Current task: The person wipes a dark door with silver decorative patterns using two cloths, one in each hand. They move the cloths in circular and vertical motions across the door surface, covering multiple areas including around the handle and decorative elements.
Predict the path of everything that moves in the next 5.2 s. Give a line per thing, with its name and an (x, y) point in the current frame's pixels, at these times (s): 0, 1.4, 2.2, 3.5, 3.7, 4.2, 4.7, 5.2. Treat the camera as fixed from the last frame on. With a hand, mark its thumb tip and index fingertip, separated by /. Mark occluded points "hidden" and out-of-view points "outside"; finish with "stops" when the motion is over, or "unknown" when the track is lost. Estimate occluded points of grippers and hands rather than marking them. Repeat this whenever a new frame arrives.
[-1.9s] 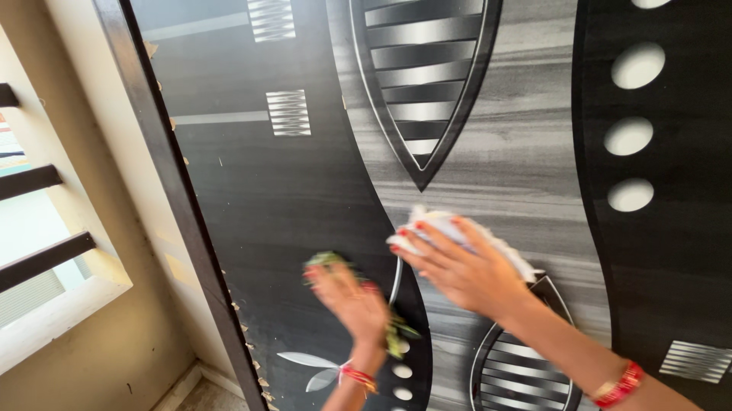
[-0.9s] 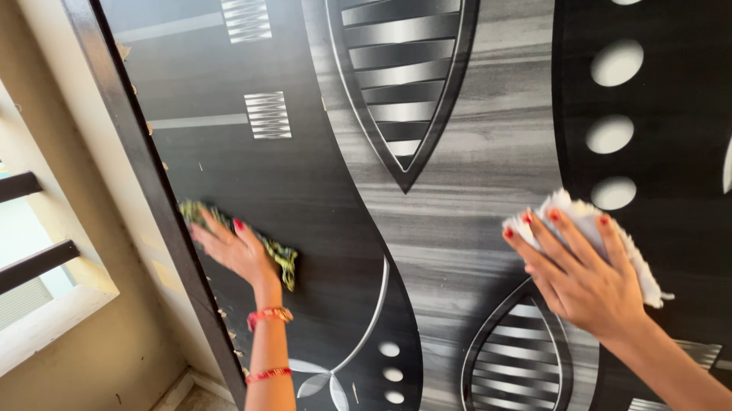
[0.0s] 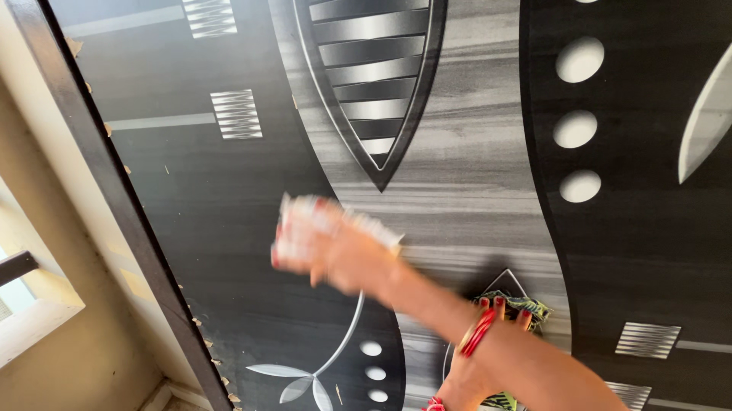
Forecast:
green patterned cloth: (507, 331) (490, 204) (277, 285) (462, 310) (461, 266) (408, 286) (531, 373) (503, 356)
white cloth: (329, 234) (431, 324) (485, 260) (538, 326) (572, 335) (656, 316) (417, 297) (512, 149)
left hand: (529, 354)/(525, 318) (503, 216)/(526, 165) (272, 266)/(233, 254) (481, 314)/(472, 274) (484, 268)/(472, 222) (428, 277)/(389, 245) (547, 395)/(550, 355) (527, 369)/(520, 329)
right hand: (312, 270)/(280, 255) (391, 347)/(378, 333) (442, 273)/(426, 242) (499, 327)/(493, 299) (532, 332)/(533, 303) (606, 304)/(628, 272) (410, 314)/(364, 317) (464, 173)/(451, 131)

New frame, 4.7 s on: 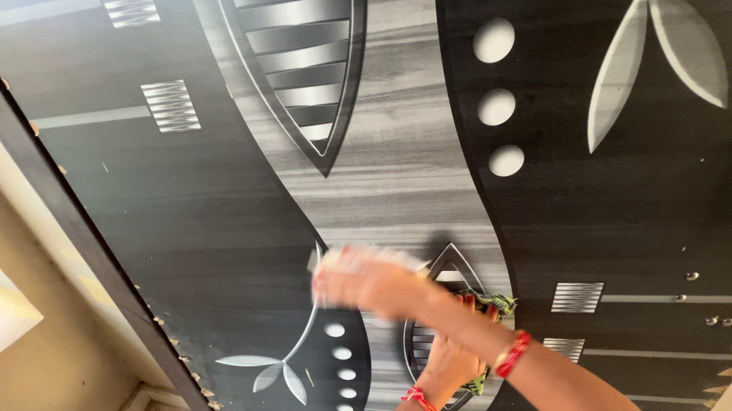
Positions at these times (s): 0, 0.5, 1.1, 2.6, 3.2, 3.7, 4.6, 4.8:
green patterned cloth: (477, 328) (449, 316) (433, 162) (462, 319) (336, 270) (450, 206) (558, 329) (463, 284)
white cloth: (364, 272) (430, 123) (469, 294) (371, 259) (561, 144) (543, 280) (383, 187) (516, 71)
left hand: (491, 345)/(492, 310) (471, 325)/(462, 290) (460, 163)/(439, 110) (473, 328)/(470, 304) (357, 266)/(329, 231) (480, 208)/(467, 155) (553, 348)/(577, 315) (481, 296)/(489, 256)
right hand: (358, 288)/(313, 296) (389, 149)/(373, 108) (422, 310)/(411, 290) (357, 277)/(317, 274) (505, 158)/(495, 115) (494, 297)/(463, 278) (346, 210)/(314, 186) (461, 80)/(448, 20)

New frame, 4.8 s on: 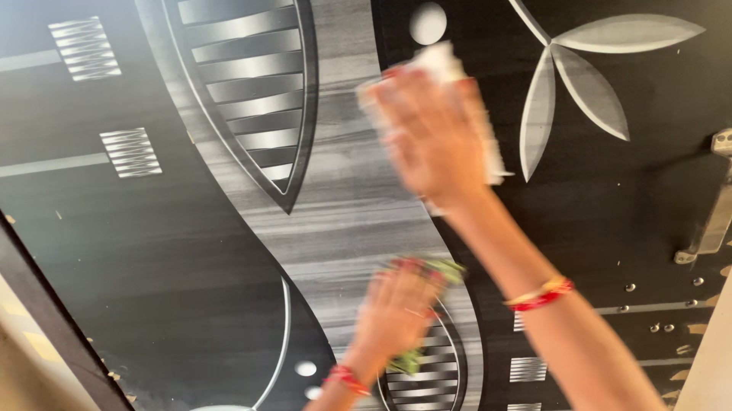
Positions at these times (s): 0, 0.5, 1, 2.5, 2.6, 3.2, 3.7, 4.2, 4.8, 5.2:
green patterned cloth: (414, 303) (411, 227) (494, 320) (509, 297) (509, 297) (508, 296) (508, 297) (501, 301) (507, 302) (516, 294)
white cloth: (432, 123) (465, 306) (569, 197) outside outside (705, 340) outside (580, 278) (674, 231) outside
left hand: (431, 312)/(434, 275) (435, 234)/(428, 188) (509, 333)/(525, 297) (523, 308)/(540, 275) (522, 307)/(540, 274) (522, 308)/(538, 275) (524, 308)/(539, 275) (522, 312)/(532, 274) (523, 313)/(534, 275) (531, 307)/(551, 270)
right hand: (393, 129)/(379, 86) (432, 330)/(407, 312) (534, 197)/(545, 153) outside outside (730, 329)/outside outside (552, 297)/(552, 274) (643, 226)/(706, 206) (699, 189)/outside

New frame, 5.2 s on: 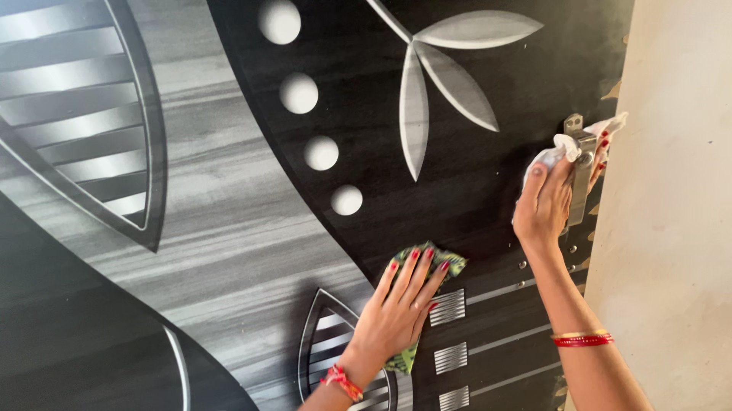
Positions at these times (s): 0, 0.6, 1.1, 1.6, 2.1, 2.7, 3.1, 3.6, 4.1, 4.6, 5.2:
green patterned cloth: (416, 293) (325, 110) (200, 245) (202, 268) (203, 324) (292, 298) (353, 305) (355, 309) (356, 312) (280, 323) (323, 310)
white cloth: (563, 162) (563, 155) (451, 217) (311, 149) (407, 265) (387, 243) (542, 279) (446, 281) (428, 173) (367, 169) (511, 276)
left hand: (432, 302)/(442, 262) (360, 115)/(338, 42) (244, 235)/(198, 190) (240, 256)/(202, 214) (240, 313)/(209, 277) (326, 292)/(304, 254) (378, 307)/(372, 271) (377, 310)/(373, 273) (378, 313)/(374, 276) (308, 319)/(289, 277) (351, 308)/(342, 269)
right hand: (540, 167)/(571, 144) (534, 173)/(573, 147) (421, 254)/(437, 235) (273, 186)/(254, 136) (390, 302)/(366, 279) (361, 267)/(344, 230) (527, 281)/(553, 248) (426, 292)/(437, 256) (401, 180)/(414, 129) (338, 189)/(329, 143) (496, 276)/(511, 245)

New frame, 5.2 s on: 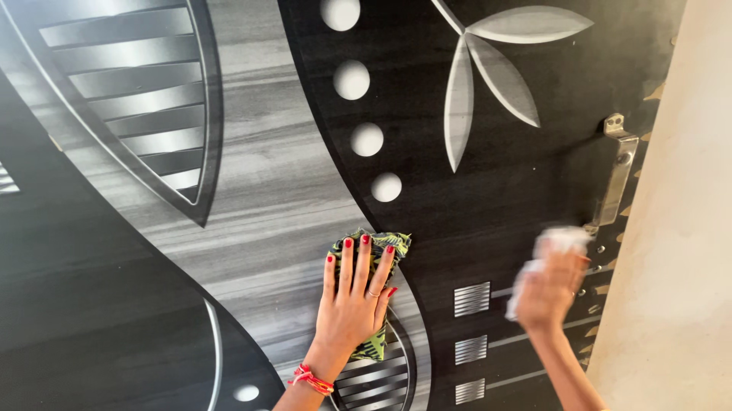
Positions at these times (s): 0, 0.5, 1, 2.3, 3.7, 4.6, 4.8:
green patterned cloth: (367, 285) (373, 286) (373, 290) (403, 269) (280, 253) (343, 257) (361, 251)
white cloth: (549, 269) (469, 267) (452, 253) (605, 166) (403, 150) (457, 221) (470, 287)
left hand: (393, 286)/(389, 248) (394, 289)/(393, 251) (395, 292)/(394, 254) (428, 275)/(429, 234) (313, 245)/(285, 204) (376, 256)/(356, 211) (397, 250)/(375, 206)
right hand: (533, 268)/(552, 239) (448, 281)/(447, 250) (429, 268)/(420, 239) (594, 157)/(632, 141) (369, 173)/(372, 120) (430, 236)/(429, 196) (446, 309)/(437, 281)

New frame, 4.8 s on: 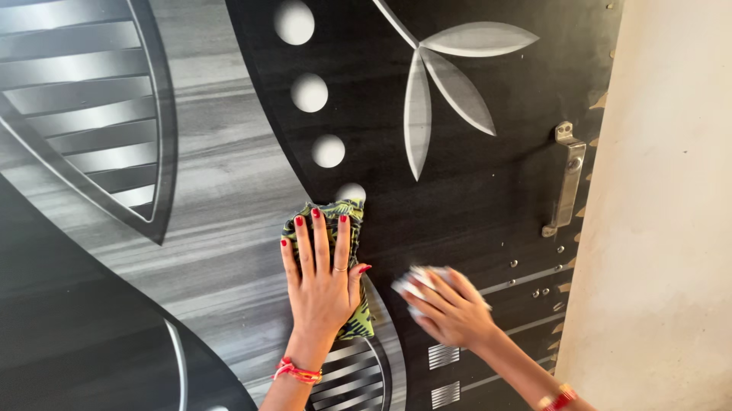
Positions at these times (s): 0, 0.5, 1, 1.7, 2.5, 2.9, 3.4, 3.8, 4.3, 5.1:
green patterned cloth: (329, 263) (334, 264) (338, 266) (329, 272) (329, 274) (332, 274) (309, 187) (441, 221) (301, 214) (286, 297)
white cloth: (438, 292) (508, 277) (489, 192) (401, 217) (472, 271) (468, 185) (440, 265) (518, 207) (520, 206) (511, 207)
right hand: (417, 316)/(407, 289) (490, 279)/(513, 250) (457, 192)/(490, 153) (376, 235)/(370, 194) (455, 278)/(480, 245) (443, 196)/(461, 154) (419, 291)/(405, 262) (500, 216)/(518, 180) stops

